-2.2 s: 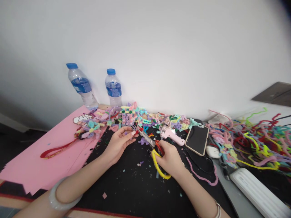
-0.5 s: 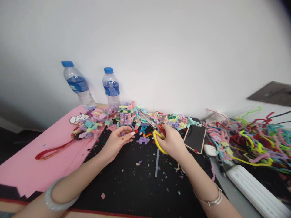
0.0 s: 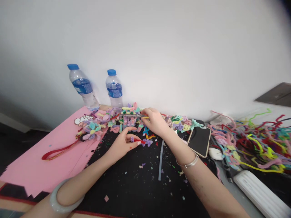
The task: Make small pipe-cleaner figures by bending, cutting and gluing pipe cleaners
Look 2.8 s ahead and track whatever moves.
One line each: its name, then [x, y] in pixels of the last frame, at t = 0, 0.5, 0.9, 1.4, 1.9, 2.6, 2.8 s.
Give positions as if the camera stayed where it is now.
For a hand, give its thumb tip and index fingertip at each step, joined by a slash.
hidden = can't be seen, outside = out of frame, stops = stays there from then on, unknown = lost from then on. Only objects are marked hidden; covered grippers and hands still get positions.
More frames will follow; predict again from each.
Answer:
short folded red pipe cleaner: [141, 142] [142, 151] [141, 157] stops
small purple pipe-cleaner piece: [132, 139] [141, 143] [142, 150] [142, 150] [143, 148] hidden hidden
left hand: [141, 142]/[138, 130] [142, 150]/[142, 132] [136, 137]/[137, 135] [137, 138]/[137, 138] [142, 150]/[137, 148] [139, 155]/[140, 154] [138, 155]/[140, 154]
right hand: [143, 118]/[141, 115] [148, 140]/[145, 143] [150, 148]/[148, 151] [145, 147]/[148, 147] [164, 142]/[163, 149] [167, 144]/[168, 150] [167, 144]/[168, 152]

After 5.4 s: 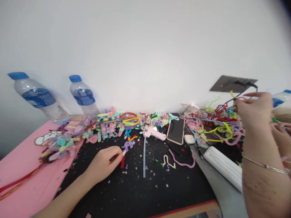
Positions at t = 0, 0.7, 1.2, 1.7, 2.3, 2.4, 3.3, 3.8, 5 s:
long yellow pipe cleaner: hidden [224, 92] [206, 134] [178, 135] [170, 139] [170, 138] [168, 142] [175, 147] [187, 141]
long red pipe cleaner: hidden hidden hidden hidden hidden hidden [188, 137] [197, 136] [153, 143]
tangle of multicolored pipe cleaners: hidden [221, 119] [230, 128] [230, 129] [225, 129] [225, 129] [226, 129] [229, 127] [226, 129]
left hand: [122, 153]/[117, 161] [123, 153]/[118, 161] [135, 153]/[138, 142] [154, 138]/[159, 133] [147, 141]/[152, 137] [147, 141]/[152, 137] [142, 146]/[144, 152] [147, 152]/[149, 159] [128, 132]/[128, 147]

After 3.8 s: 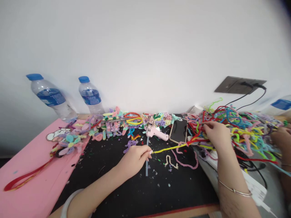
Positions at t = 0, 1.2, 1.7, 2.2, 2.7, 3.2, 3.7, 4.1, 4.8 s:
long yellow pipe cleaner: [177, 147] [206, 144] stops
long red pipe cleaner: [200, 137] [156, 142] [128, 142] [129, 150] [130, 152] [133, 150] [133, 151] [139, 143] [149, 153]
black pipe cleaner: hidden [185, 130] [188, 133] [188, 133] [189, 131] [192, 128] stops
tangle of multicolored pipe cleaners: [234, 129] [230, 131] [230, 131] [230, 131] [229, 128] stops
left hand: [150, 151]/[152, 158] [132, 131]/[132, 146] [112, 128]/[110, 141] [116, 132]/[115, 143] [122, 135]/[121, 140] [121, 136]/[123, 140] [120, 136]/[123, 141] [124, 139]/[128, 142] [128, 145]/[129, 147]
right hand: [204, 125]/[202, 125] [179, 141]/[177, 139] [189, 137]/[187, 132] [181, 144]/[181, 146] unknown

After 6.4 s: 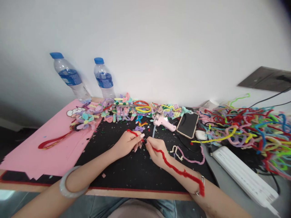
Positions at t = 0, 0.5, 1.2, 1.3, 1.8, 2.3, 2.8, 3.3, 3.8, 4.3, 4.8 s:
long red pipe cleaner: [161, 153] [157, 155] [166, 138] [167, 138] [167, 138] [169, 137] [169, 136] [170, 138] [171, 142] [167, 136] [159, 131]
left hand: [144, 135]/[140, 148] [139, 128]/[138, 139] [134, 124]/[133, 135] [135, 126]/[132, 135] [133, 125]/[131, 133] [134, 124]/[134, 132] [133, 123]/[132, 129] [128, 122]/[133, 131] [144, 136]/[140, 145] [145, 138]/[139, 149] [139, 132]/[133, 143]
right hand: [146, 142]/[150, 150] [147, 141]/[152, 148] [151, 135]/[154, 146] [152, 134]/[154, 145] [152, 134]/[154, 145] [155, 131]/[156, 142] [155, 132]/[156, 143] [155, 133]/[157, 144] [149, 138]/[152, 146] [150, 135]/[153, 146] [157, 128]/[159, 138]

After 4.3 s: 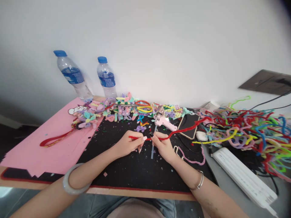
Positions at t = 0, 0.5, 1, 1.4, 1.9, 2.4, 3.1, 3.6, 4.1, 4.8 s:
long red pipe cleaner: [169, 136] [161, 131] [152, 127] [144, 124] [139, 120] [132, 106] [141, 124] [139, 123] [139, 120] [151, 140]
left hand: [147, 138]/[141, 148] [141, 131]/[135, 142] [132, 123]/[126, 133] [125, 119]/[120, 128] [120, 114]/[116, 121] [116, 112]/[112, 119] [122, 117]/[114, 125] [121, 117]/[115, 125] [121, 116]/[118, 124] [131, 129]/[122, 137]
right hand: [152, 135]/[155, 145] [159, 128]/[160, 138] [164, 125]/[166, 134] [167, 124]/[168, 133] [170, 123]/[170, 131] [172, 122]/[171, 130] [169, 124]/[169, 126] [173, 122]/[171, 130] [174, 121]/[176, 129] [151, 145]/[151, 143]

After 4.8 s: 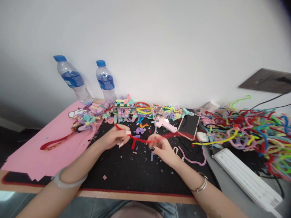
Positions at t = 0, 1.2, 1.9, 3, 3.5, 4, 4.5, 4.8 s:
long red pipe cleaner: [150, 142] [150, 143] [151, 141] [151, 138] [153, 137] [155, 137] [158, 141] [158, 141]
left hand: [130, 131]/[121, 139] [143, 138]/[138, 146] [144, 142]/[141, 151] [141, 141]/[145, 137] [140, 136]/[143, 136] [138, 134]/[140, 135] [142, 141]/[145, 141] [142, 139]/[144, 140]
right hand: [150, 146]/[150, 144] [147, 144]/[149, 144] [148, 142]/[152, 141] [154, 134]/[156, 137] [154, 135]/[157, 139] [152, 137]/[155, 139] [149, 140]/[149, 140] [149, 139]/[150, 142]

